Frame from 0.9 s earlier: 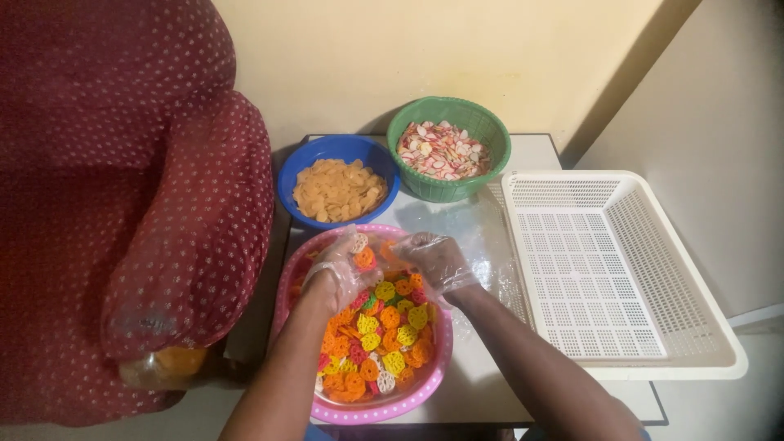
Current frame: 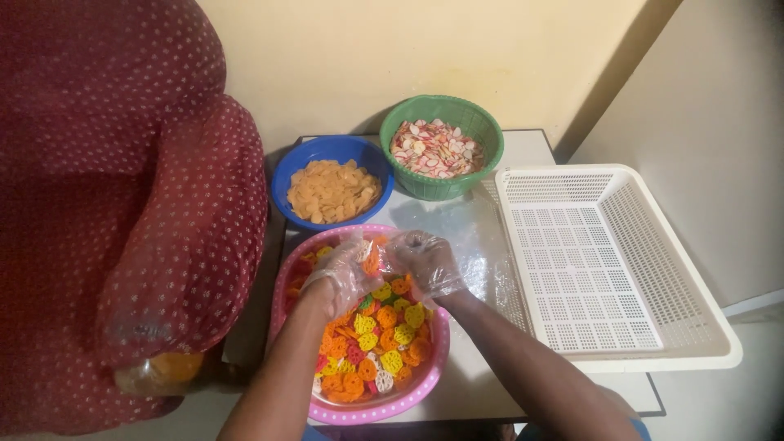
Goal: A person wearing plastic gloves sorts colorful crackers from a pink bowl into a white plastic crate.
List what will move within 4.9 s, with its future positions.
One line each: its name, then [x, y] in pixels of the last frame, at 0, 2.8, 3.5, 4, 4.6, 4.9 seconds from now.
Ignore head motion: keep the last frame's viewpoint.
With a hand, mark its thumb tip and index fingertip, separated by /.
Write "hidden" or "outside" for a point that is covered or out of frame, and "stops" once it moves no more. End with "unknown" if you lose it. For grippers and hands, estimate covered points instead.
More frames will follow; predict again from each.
left hand: [364, 236]/[359, 241] [346, 228]/[367, 225] [351, 225]/[350, 258] [353, 230]/[356, 243] [349, 227]/[354, 232] [355, 231]/[359, 231]
right hand: [381, 243]/[384, 247] [415, 265]/[398, 245] [380, 250]/[379, 260] stops

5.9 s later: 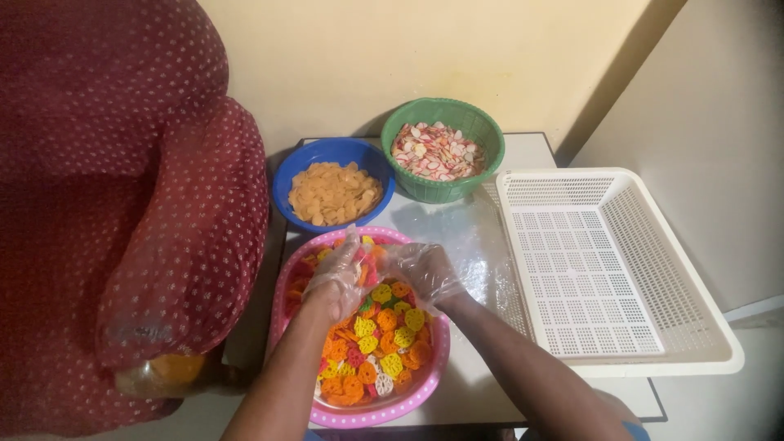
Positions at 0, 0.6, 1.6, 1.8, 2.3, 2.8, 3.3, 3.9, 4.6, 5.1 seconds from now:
small clear plastic bag of crackers: [370, 262] [365, 261] [363, 256] [354, 256] [345, 254] [348, 255] [348, 255] [360, 262] [363, 264] [367, 267]
orange cracker: hidden hidden hidden hidden hidden hidden [407, 233] [385, 254] [364, 256] [367, 255]
left hand: [359, 231]/[364, 237] [352, 229]/[360, 236] [340, 224]/[350, 237] [330, 221]/[338, 238] [313, 219]/[328, 241] [314, 221]/[336, 243] [314, 219]/[333, 237] [332, 228]/[343, 243] [342, 228]/[357, 243] [353, 236]/[359, 253]
right hand: [382, 250]/[382, 254] [374, 261]/[369, 256] [419, 236]/[411, 237] [403, 242]/[400, 253] [394, 289]/[403, 285] [395, 289]/[408, 288] [399, 236]/[408, 249] [382, 256]/[383, 258] [379, 274]/[382, 276] [378, 264]/[380, 271]

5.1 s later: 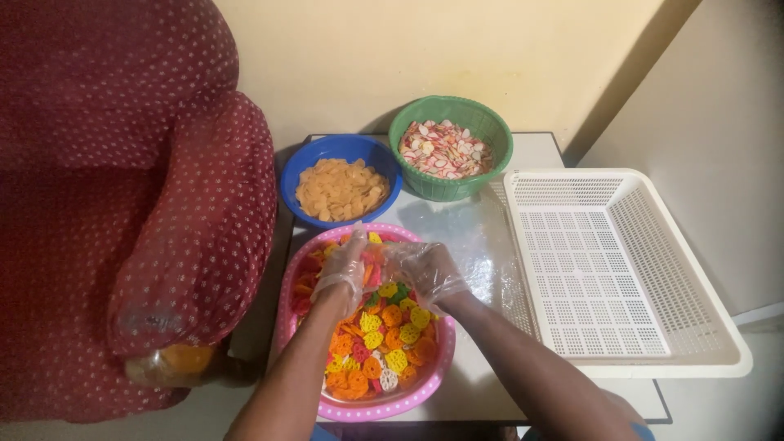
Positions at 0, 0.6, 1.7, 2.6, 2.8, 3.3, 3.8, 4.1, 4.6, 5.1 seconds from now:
small clear plastic bag of crackers: [372, 263] [373, 261] [366, 249] [350, 247] [352, 247] [349, 246] [358, 247] [368, 256] [372, 260] [375, 261]
orange cracker: [373, 251] [376, 250] [360, 239] [343, 235] [345, 235] [344, 236] [353, 237] [368, 243] hidden hidden
yellow cracker: hidden hidden hidden hidden hidden [379, 275] [409, 223] [390, 254] [377, 262] [376, 251]
left hand: [359, 232]/[364, 249] [364, 227]/[369, 238] [342, 217]/[351, 229] [324, 213]/[346, 231] [323, 216]/[344, 234] [323, 214]/[341, 234] [329, 215]/[348, 236] [353, 222]/[356, 235] [372, 227]/[389, 243] [369, 229]/[370, 248]
right hand: [384, 260]/[386, 267] [381, 260]/[379, 259] [413, 236]/[407, 246] [381, 299]/[389, 288] [382, 297]/[390, 284] [385, 285]/[386, 280] [404, 228]/[406, 225] [389, 253]/[387, 242] [385, 257]/[381, 265] [380, 250]/[386, 258]

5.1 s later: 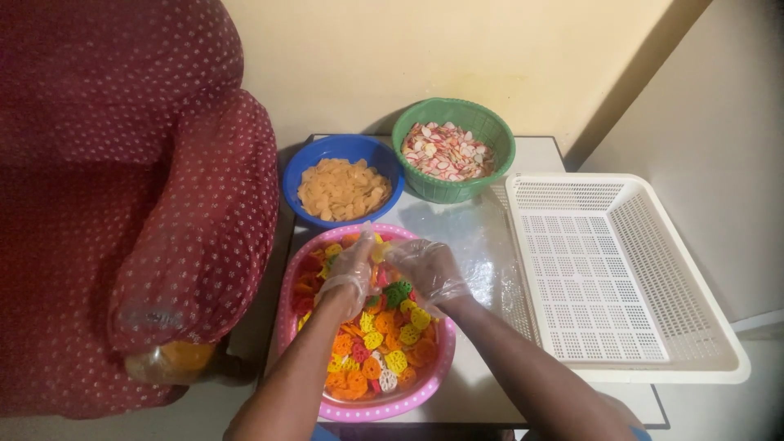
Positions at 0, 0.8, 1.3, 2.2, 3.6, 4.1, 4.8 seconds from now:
small clear plastic bag of crackers: [379, 261] [375, 264] [373, 258] [352, 249] [362, 252] [375, 258] [377, 259]
yellow cracker: [380, 251] [374, 249] [365, 248] [342, 240] [352, 242] [367, 249] [367, 253]
red cracker: hidden hidden hidden hidden [411, 226] [399, 241] [385, 255]
left hand: [373, 229]/[373, 248] [375, 217]/[361, 243] [363, 216]/[369, 237] [330, 213]/[343, 239] [339, 214]/[348, 231] [360, 217]/[362, 232] [365, 222]/[369, 233]
right hand: [384, 250]/[389, 258] [384, 258]/[398, 263] [407, 244]/[400, 245] [360, 305]/[358, 288] [412, 232]/[410, 235] [404, 244]/[402, 241] [392, 251]/[391, 257]

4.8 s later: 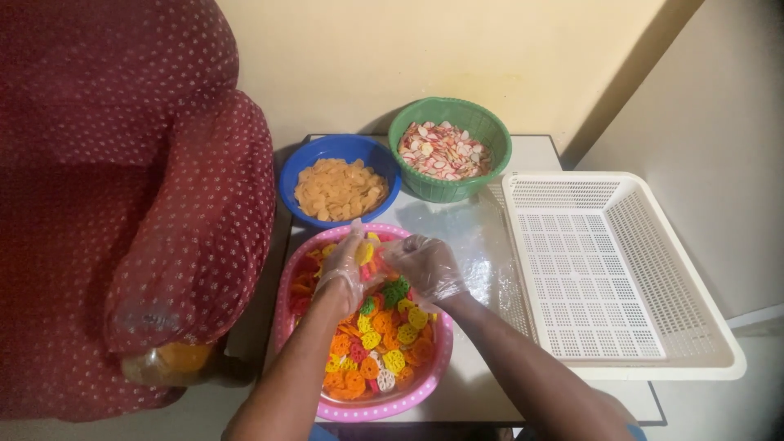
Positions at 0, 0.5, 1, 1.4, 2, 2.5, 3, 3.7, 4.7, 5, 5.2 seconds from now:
small clear plastic bag of crackers: [374, 258] [374, 260] [375, 255] [375, 256] [387, 256] [386, 266] [390, 266] [361, 255] stops
yellow cracker: [364, 252] [367, 249] [368, 246] [369, 244] [383, 251] [381, 267] [387, 266] [346, 254] [346, 246] [349, 242] [355, 245]
orange cracker: hidden hidden hidden hidden [420, 277] [420, 277] hidden hidden hidden [417, 263] [415, 221]
left hand: [362, 222]/[366, 233] [367, 235]/[361, 250] [369, 231]/[364, 246] [369, 228]/[366, 237] [376, 231]/[380, 233] [391, 234]/[388, 238] [385, 234]/[379, 238] [347, 225]/[353, 239] [341, 223]/[351, 234] [342, 224]/[349, 238] [346, 222]/[358, 240]
right hand: [389, 251]/[388, 256] [395, 248]/[391, 250] [400, 233]/[404, 250] [381, 245]/[392, 229] [407, 243]/[406, 243] [405, 250]/[410, 247] [407, 248]/[400, 252] [393, 231]/[381, 235] [422, 277]/[432, 276] [414, 263]/[424, 267] [419, 224]/[415, 217]

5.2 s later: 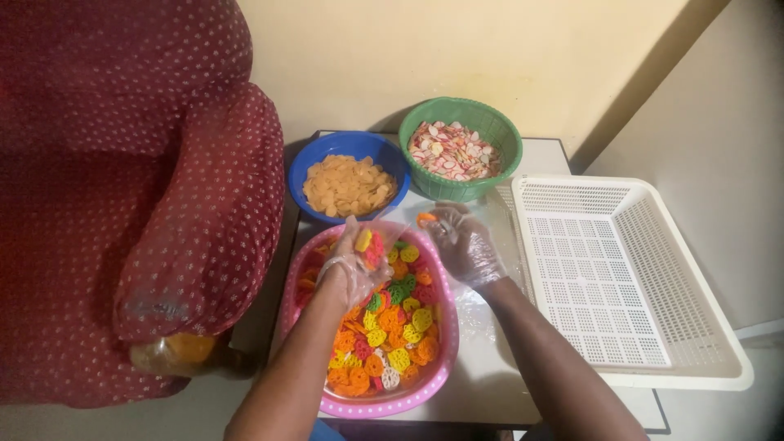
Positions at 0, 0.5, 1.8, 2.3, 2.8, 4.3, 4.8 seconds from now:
small clear plastic bag of crackers: [374, 246] [384, 254] [382, 257] [385, 256] [390, 259] [406, 266] [453, 273]
yellow cracker: [364, 240] [377, 247] [374, 254] [377, 253] [380, 252] [401, 266] [447, 280]
orange cracker: [426, 218] [412, 228] [384, 248] hidden hidden hidden hidden
left hand: [357, 217]/[367, 236] [374, 215]/[388, 238] [371, 237]/[374, 247] [373, 222]/[381, 243] [374, 216]/[388, 232] [405, 233]/[408, 236] [453, 252]/[444, 233]
right hand: [430, 221]/[426, 215] [417, 233]/[414, 222] [413, 242]/[417, 250] [403, 243]/[400, 217] [418, 250]/[410, 236] [432, 244]/[418, 236] [478, 257]/[472, 261]

